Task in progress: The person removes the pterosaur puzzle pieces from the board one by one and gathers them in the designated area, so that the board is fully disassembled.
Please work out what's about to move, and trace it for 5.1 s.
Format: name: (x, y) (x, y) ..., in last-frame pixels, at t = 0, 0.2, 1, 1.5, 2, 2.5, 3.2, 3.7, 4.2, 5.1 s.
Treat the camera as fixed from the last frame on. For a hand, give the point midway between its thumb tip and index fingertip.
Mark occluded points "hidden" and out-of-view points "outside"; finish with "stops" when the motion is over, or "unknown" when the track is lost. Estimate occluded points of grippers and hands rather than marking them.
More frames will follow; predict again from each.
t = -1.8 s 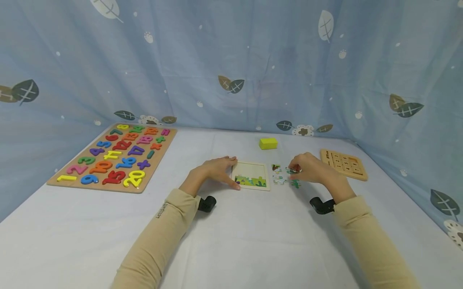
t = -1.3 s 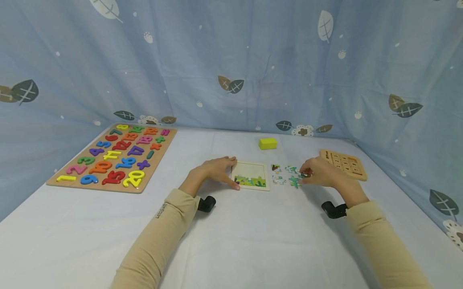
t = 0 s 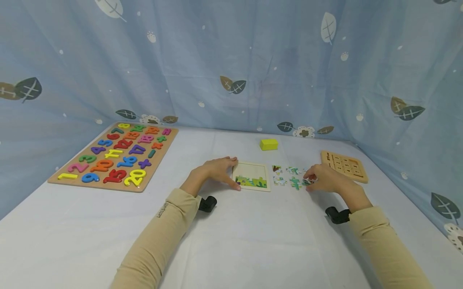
green and brown jigsaw corner piece: (242, 181) (242, 181) (242, 181) (242, 181) (242, 181) (241, 178) (243, 176) (243, 177) (244, 175) (265, 176)
right hand: (304, 185) (304, 184) (281, 176) (251, 175) (240, 180) (238, 182) (238, 183) (236, 184) (238, 180) (261, 181)

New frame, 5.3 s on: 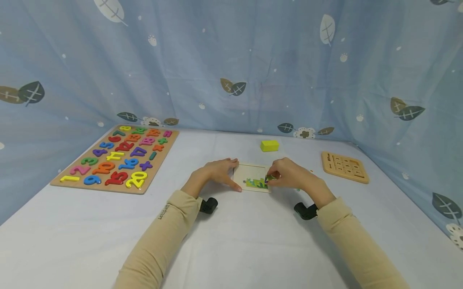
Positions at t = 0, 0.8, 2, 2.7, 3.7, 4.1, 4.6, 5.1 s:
green and brown jigsaw corner piece: (271, 178) (282, 187) (282, 192) stops
right hand: (267, 182) (280, 192) (279, 195) (258, 183) (247, 186) (247, 184) (245, 182) (244, 180)

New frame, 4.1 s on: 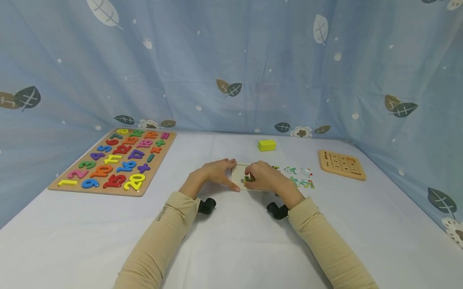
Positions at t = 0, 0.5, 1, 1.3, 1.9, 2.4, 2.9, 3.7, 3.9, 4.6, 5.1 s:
green jigsaw edge piece: (248, 179) (248, 177) (248, 175) (253, 175) (267, 175) (279, 177) (292, 183) (296, 193) (296, 193) (295, 197) (295, 197)
right hand: (245, 184) (243, 182) (242, 180) (248, 180) (262, 182) (276, 184) (288, 190) (295, 202) (294, 202) (277, 185) (258, 180)

